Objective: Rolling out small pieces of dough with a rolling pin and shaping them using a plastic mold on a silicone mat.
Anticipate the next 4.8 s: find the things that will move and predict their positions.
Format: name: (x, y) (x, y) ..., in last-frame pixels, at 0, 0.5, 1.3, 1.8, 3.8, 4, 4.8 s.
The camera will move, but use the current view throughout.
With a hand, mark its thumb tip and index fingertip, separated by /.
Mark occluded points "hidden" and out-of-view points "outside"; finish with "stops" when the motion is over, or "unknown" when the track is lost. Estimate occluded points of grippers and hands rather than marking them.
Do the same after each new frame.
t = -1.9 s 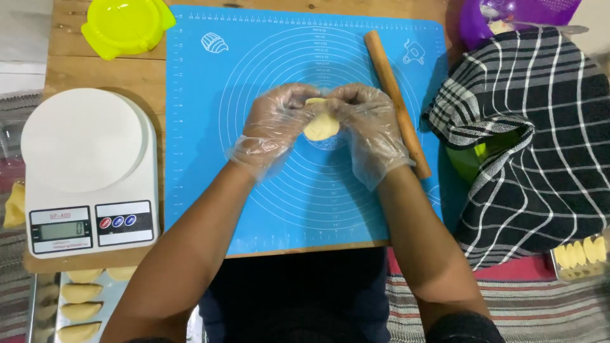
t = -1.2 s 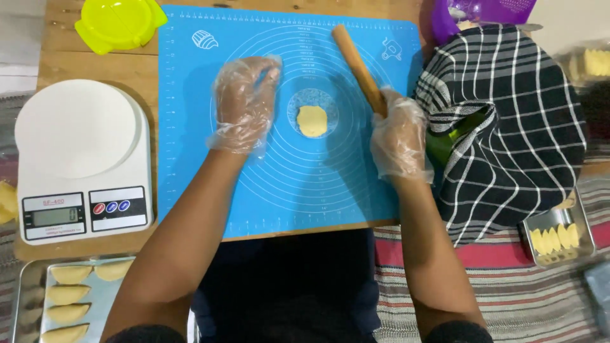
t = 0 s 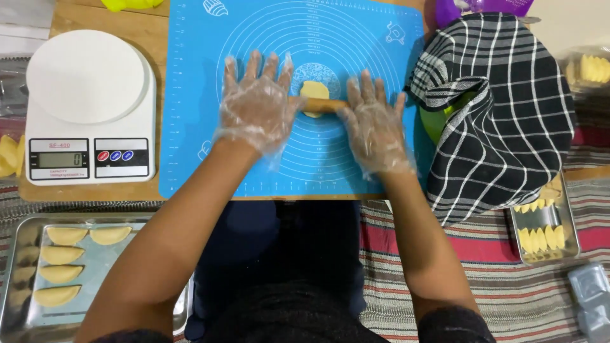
wooden rolling pin: (319, 106) (311, 72) (311, 83) (311, 80) (320, 83) (320, 92) (321, 107)
left hand: (305, 97)/(290, 61) (302, 37)/(291, 1) (302, 72)/(289, 40) (305, 73)/(296, 43) (255, 47)/(286, 43) (316, 82)/(310, 87) (261, 44)/(290, 43)
right hand: (342, 106)/(352, 76) (333, 47)/(351, 21) (337, 73)/(348, 42) (328, 69)/(343, 39) (336, 77)/(342, 47) (337, 81)/(342, 50) (344, 123)/(342, 89)

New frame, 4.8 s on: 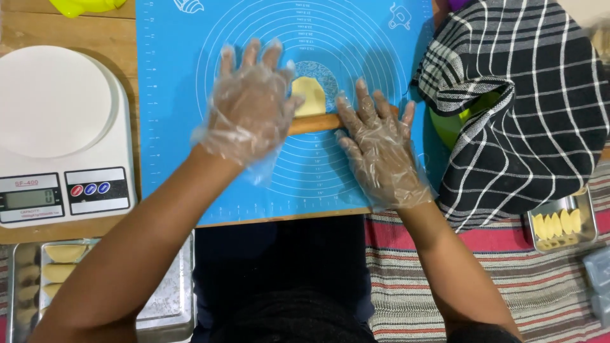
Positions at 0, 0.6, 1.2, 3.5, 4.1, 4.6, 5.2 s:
wooden rolling pin: (316, 123) (318, 121) (312, 93) (319, 102) (314, 80) (314, 73) (316, 87)
left hand: (241, 54)/(275, 53) (309, 108)/(302, 62) (294, 38)/(289, 1) (299, 61)/(284, 18) (294, 27)/outside (298, 30)/outside (303, 68)/(299, 25)
right hand: (344, 136)/(340, 97) (343, 131)/(347, 88) (338, 66)/(350, 35) (343, 69)/(358, 32) (327, 18)/outside (331, 19)/outside (335, 36)/(355, 2)

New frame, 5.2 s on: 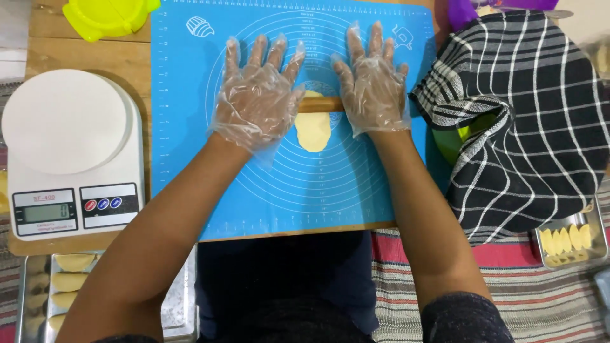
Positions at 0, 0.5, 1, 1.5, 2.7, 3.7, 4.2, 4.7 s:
pale yellow dough piece: (313, 122) (313, 122) (313, 122) (313, 122) (312, 120) (332, 111) (316, 104) (314, 109)
wooden rolling pin: (318, 105) (318, 88) (319, 107) (324, 132) (358, 154) (386, 76) (372, 62) (311, 101)
left hand: (305, 88)/(301, 46) (294, 42)/(286, 13) (302, 94)/(299, 52) (306, 151)/(304, 108) (311, 88)/(310, 92) (310, 95)/(317, 99) (286, 100)/(280, 93) (263, 52)/(287, 27)
right hand: (336, 57)/(356, 24) (340, 32)/(359, 5) (338, 80)/(346, 43) (343, 131)/(358, 88) (402, 177)/(406, 156) (351, 110)/(361, 104) (352, 85)/(360, 79) (345, 91)/(345, 80)

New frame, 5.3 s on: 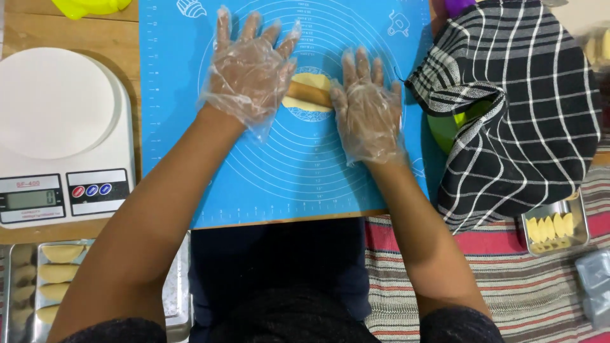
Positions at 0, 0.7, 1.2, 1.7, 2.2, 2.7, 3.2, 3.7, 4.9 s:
wooden rolling pin: (306, 93) (306, 97) (306, 99) (306, 87) (307, 97) (311, 102) (311, 101) (312, 112) (319, 89)
left hand: (294, 63)/(297, 27) (289, 64)/(286, 26) (288, 70)/(283, 31) (280, 45)/(268, 9) (282, 78)/(265, 39) (287, 80)/(276, 42) (292, 69)/(291, 29) (293, 89)/(293, 44) (304, 50)/(301, 7)
right hand: (337, 85)/(348, 51) (339, 72)/(351, 42) (337, 77)/(348, 42) (337, 45)/(353, 13) (340, 60)/(346, 26) (344, 79)/(355, 43) (347, 84)/(360, 52) (343, 106)/(360, 71) (346, 60)/(354, 27)

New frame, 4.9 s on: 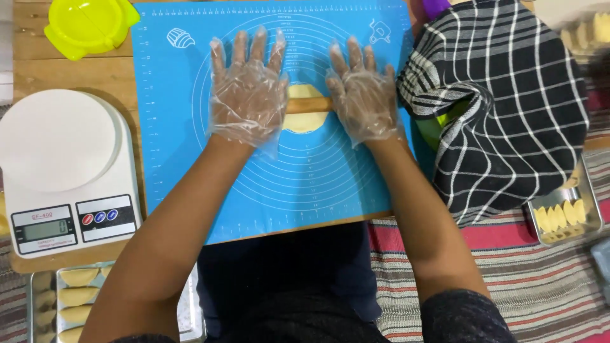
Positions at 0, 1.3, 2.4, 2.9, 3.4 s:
wooden rolling pin: (306, 105) (293, 87) (296, 95) (298, 114) (301, 118)
left hand: (287, 70)/(281, 30) (261, 49)/(239, 11) (281, 75)/(278, 33) (261, 103)/(276, 70) (290, 80)/(285, 43)
right hand: (329, 75)/(334, 43) (307, 34)/(313, 2) (315, 74)/(327, 35) (315, 120)/(335, 80) (331, 91)/(343, 63)

